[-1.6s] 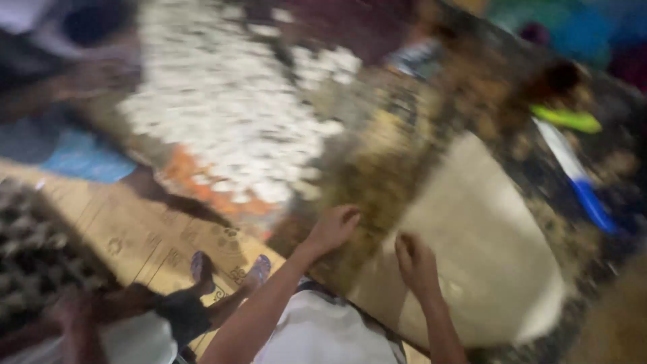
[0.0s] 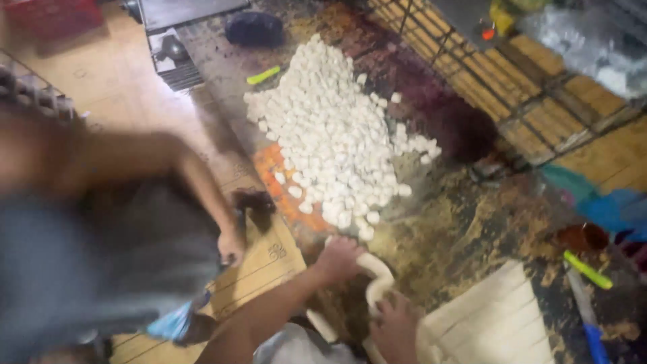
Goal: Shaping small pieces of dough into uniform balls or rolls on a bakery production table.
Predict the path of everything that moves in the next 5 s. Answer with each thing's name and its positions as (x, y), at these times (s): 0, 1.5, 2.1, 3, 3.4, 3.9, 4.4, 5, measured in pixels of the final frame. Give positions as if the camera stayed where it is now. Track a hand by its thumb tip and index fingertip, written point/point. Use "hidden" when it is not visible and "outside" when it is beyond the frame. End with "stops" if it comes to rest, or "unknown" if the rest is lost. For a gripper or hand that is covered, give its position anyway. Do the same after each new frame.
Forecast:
long dough strip: (378, 278) (394, 303) (400, 301) (399, 305) (406, 301) stops
left hand: (368, 267)/(359, 257) (326, 270)/(330, 267) (333, 263)/(328, 283) (328, 255)/(328, 272) (330, 281)/(334, 277) (329, 242)/(330, 245) (334, 262)/(330, 280) (340, 269)/(336, 287)
right hand: (394, 307)/(389, 299) (329, 280)/(332, 269) (326, 295)/(333, 295) (323, 290)/(328, 293) (332, 287)/(335, 272) (328, 290)/(330, 288) (328, 289)/(335, 288) (337, 291)/(341, 276)

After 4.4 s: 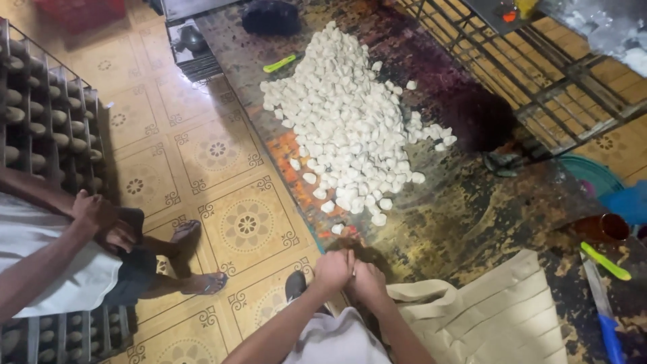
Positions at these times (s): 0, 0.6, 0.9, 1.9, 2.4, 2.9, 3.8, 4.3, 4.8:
long dough strip: (420, 289) (422, 290) (426, 288) (437, 292) (432, 288) (433, 290) (427, 298) (430, 293) (428, 298)
left hand: (351, 248)/(347, 266) (358, 254)/(353, 272) (360, 227)/(356, 247) (381, 246)/(382, 226) (373, 225)/(372, 245) (377, 264)/(373, 272) (376, 238)/(372, 257) (380, 261)/(372, 273) (390, 248)/(389, 224)
right hand: (345, 273)/(352, 273) (354, 276)/(358, 262) (358, 273)/(358, 274) (379, 261)/(385, 249) (371, 273)/(374, 275) (376, 275)/(377, 273) (369, 272)/(370, 275) (376, 275)/(376, 269) (384, 263)/(386, 250)

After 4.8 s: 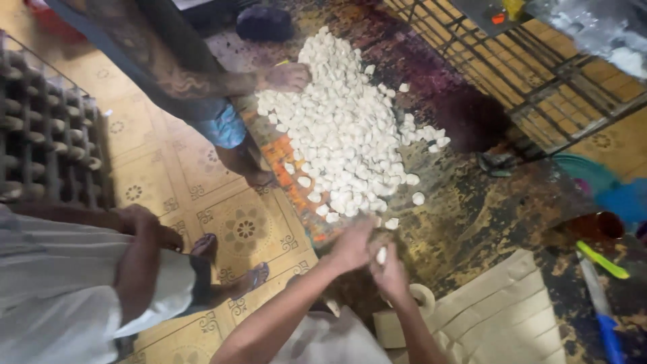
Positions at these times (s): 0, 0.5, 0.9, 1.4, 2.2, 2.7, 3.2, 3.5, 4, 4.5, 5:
long dough strip: (421, 295) (420, 291) (416, 296) (388, 323) (388, 324) (387, 322) (386, 323) (388, 326) (389, 324) (394, 325) (389, 326)
left hand: (381, 246)/(379, 222) (371, 231)/(370, 249) (369, 266)/(365, 270) (378, 226)/(380, 205) (382, 242)/(383, 219) (373, 234)/(371, 248) (384, 259)/(376, 272) (379, 233)/(376, 240) (391, 260)/(384, 272) (389, 260)/(392, 247) (388, 237)/(376, 247)
right hand: (377, 261)/(378, 249) (364, 269)/(367, 276) (369, 277)/(368, 261) (376, 260)/(381, 251) (380, 253)/(384, 239) (368, 269)/(373, 275) (378, 282)/(379, 266) (373, 273)/(378, 282) (386, 285)/(386, 276) (386, 266)/(392, 256) (375, 275)/(378, 285)

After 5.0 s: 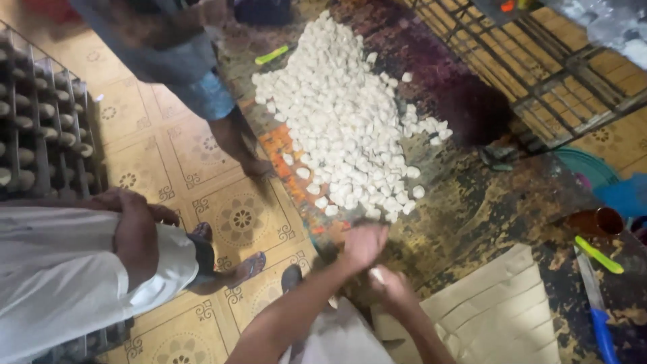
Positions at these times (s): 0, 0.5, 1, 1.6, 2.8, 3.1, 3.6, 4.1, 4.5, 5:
long dough strip: (386, 324) (387, 326) (384, 325) (387, 303) (386, 296) (387, 323) (393, 323) (381, 291) (386, 321) (385, 321)
left hand: (387, 235)/(375, 244) (388, 265)/(380, 278) (393, 254)/(378, 270) (380, 283)/(383, 280) (380, 275)/(377, 282) (392, 270)/(379, 285) (392, 233)/(387, 206) (374, 263)/(366, 276) (386, 255)/(376, 269) (372, 270)/(376, 259)
right hand: (373, 273)/(376, 282) (386, 289)/(388, 264) (383, 283)/(385, 285) (385, 302)/(396, 285) (374, 294)/(382, 284) (376, 296)/(384, 282) (376, 270)/(380, 266) (371, 288)/(377, 277) (375, 278)/(374, 282) (375, 265)/(367, 262)

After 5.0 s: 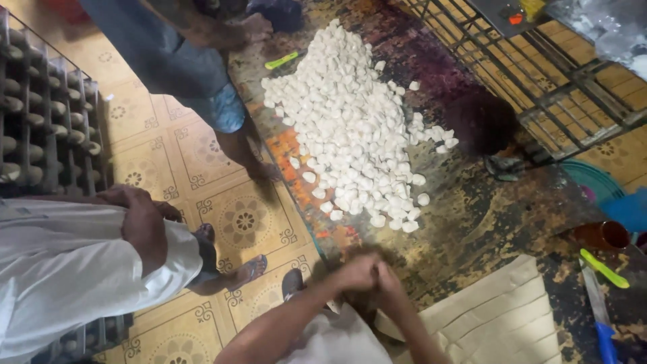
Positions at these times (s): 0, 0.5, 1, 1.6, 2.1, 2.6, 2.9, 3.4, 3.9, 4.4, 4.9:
long dough strip: (386, 324) (385, 324) (386, 322) (386, 322) (384, 322) (394, 323) (376, 307) hidden hidden hidden hidden
long dough strip: hidden hidden hidden hidden hidden hidden (465, 289) (465, 289) (465, 289) (465, 289) (488, 294)
left hand: (374, 273)/(379, 262) (384, 249)/(378, 268) (381, 280)/(376, 283) (397, 227)/(393, 212) (389, 263)/(374, 283) (402, 245)/(399, 214) (368, 293)/(365, 298) (355, 188)/(367, 171) (383, 269)/(387, 271) (505, 259)/(500, 239) (549, 278)/(539, 258)
right hand: (377, 268)/(369, 265) (374, 289)/(383, 260) (371, 298)/(377, 279) (375, 272)/(379, 265) (379, 282)/(378, 279) (390, 271)/(394, 265) (367, 308)/(376, 304) (362, 296)/(365, 293) (382, 317)/(391, 307) (519, 304)/(530, 294) (536, 292)/(542, 276)

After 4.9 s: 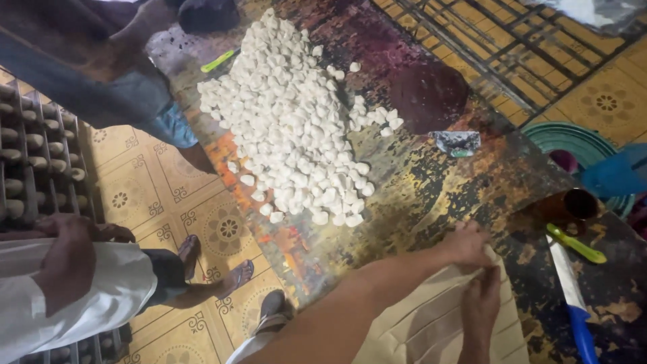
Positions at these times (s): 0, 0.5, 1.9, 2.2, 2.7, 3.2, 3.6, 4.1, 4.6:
long dough strip: (430, 288) (370, 275) (386, 308) (374, 308) (353, 317) (372, 325) (371, 321) (374, 322) (370, 329)
small dough piece: hidden hidden hidden hidden hidden (288, 301) (277, 238) stops
left hand: (493, 264)/(488, 242) (338, 264)/(339, 248) (303, 313)/(312, 284) (318, 245)/(316, 215) (275, 282)/(279, 281) (282, 281)/(279, 304) (280, 251)/(277, 242) (287, 280)/(285, 295) (275, 242)/(276, 240)
right hand: (478, 281)/(488, 263) (414, 297)/(414, 288) (346, 308)/(357, 295) (332, 260)/(353, 245) (282, 297)/(289, 275) (270, 295)/(282, 297) (281, 302)/(286, 287) (271, 297)/(280, 300) (281, 300)/(289, 290)

